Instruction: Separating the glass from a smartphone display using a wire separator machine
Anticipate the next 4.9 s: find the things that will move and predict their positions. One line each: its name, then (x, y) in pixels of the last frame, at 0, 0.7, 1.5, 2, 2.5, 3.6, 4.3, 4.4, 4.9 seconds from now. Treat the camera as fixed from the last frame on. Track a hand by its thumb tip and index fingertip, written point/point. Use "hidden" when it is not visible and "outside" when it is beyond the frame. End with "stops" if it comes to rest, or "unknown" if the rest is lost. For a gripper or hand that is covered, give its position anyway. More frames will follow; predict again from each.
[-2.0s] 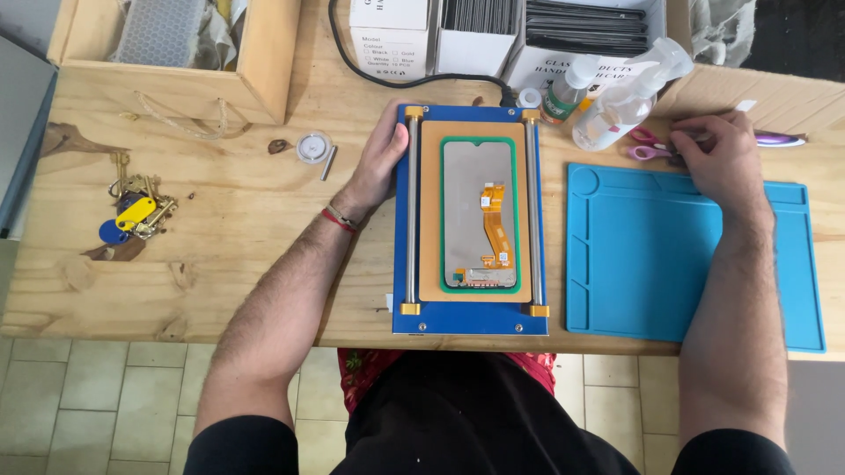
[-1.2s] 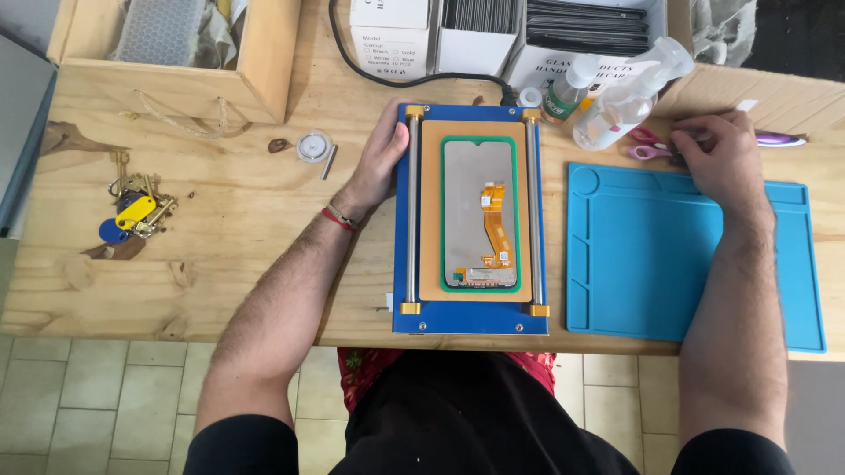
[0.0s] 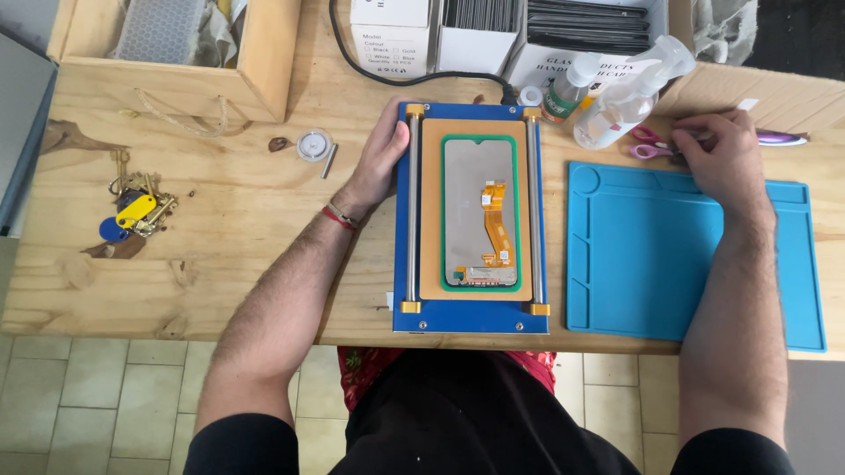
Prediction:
left hand: (403, 121)/(426, 112) (403, 112)/(429, 102) (568, 268)/(543, 139) (571, 266)/(546, 140) (576, 264)/(546, 141) (403, 100)/(428, 106) stops
right hand: (677, 134)/(682, 124) (681, 134)/(687, 123) (684, 141)/(688, 124) (686, 139)/(689, 123) (686, 140)/(688, 126) (778, 93)/(764, 99) (541, 165)/(555, 196) stops

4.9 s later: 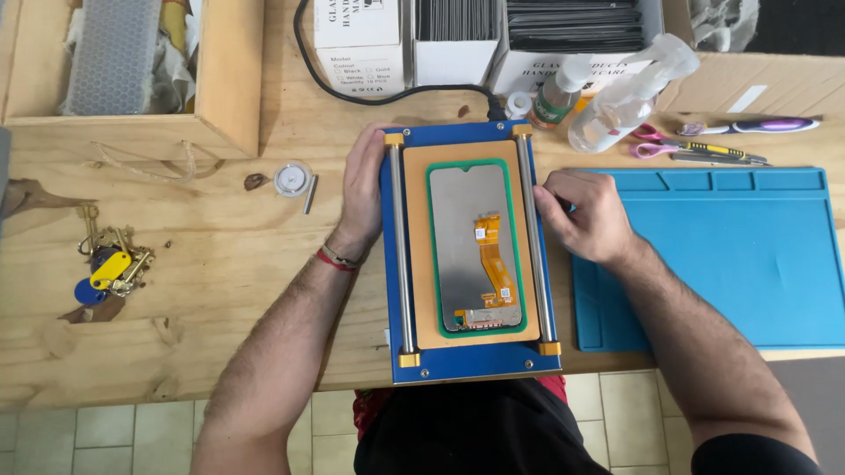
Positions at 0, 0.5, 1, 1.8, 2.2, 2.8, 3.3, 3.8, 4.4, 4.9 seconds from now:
left hand: (374, 129)/(407, 127) (374, 130)/(406, 129) (373, 130)/(407, 129) (375, 128)/(407, 127) (375, 128)/(407, 128) (373, 128)/(407, 129) (378, 162)/(405, 112) (414, 220)/(387, 91) (413, 210)/(391, 99) (396, 197)/(386, 94)
right hand: (536, 186)/(558, 214) (534, 187)/(554, 215) (534, 186)/(555, 214) (586, 270)/(532, 165) (593, 245)/(588, 131) (568, 255)/(515, 165) (628, 199)/(617, 140) (621, 182)/(607, 144) (614, 179)/(601, 147) (607, 176)/(594, 146)

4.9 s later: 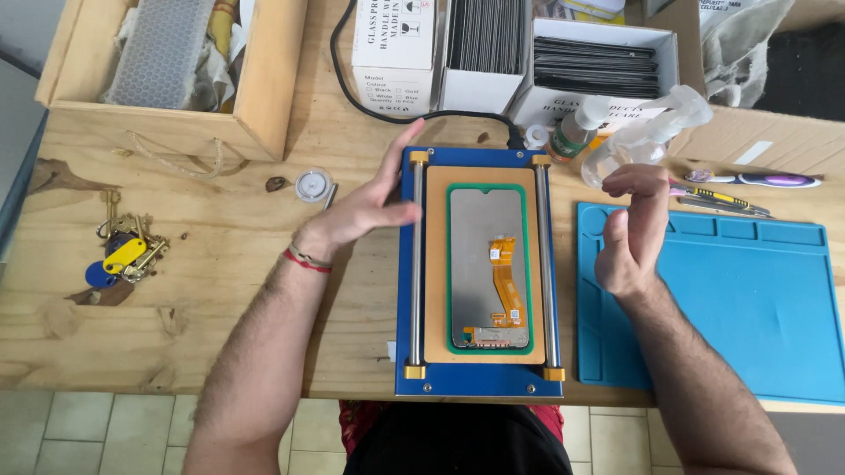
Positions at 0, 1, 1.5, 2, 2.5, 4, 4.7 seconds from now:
left hand: (418, 212)/(416, 114) (372, 141)/(410, 142) (400, 148)/(422, 151) (398, 148)/(423, 145) (345, 152)/(412, 141) (401, 146)/(431, 148) (396, 144)/(427, 147)
right hand: (623, 211)/(611, 183) (556, 210)/(550, 235) (554, 210)/(553, 234) (553, 212)/(551, 232) (558, 211)/(554, 230) (557, 210)/(559, 241) (559, 208)/(557, 238)

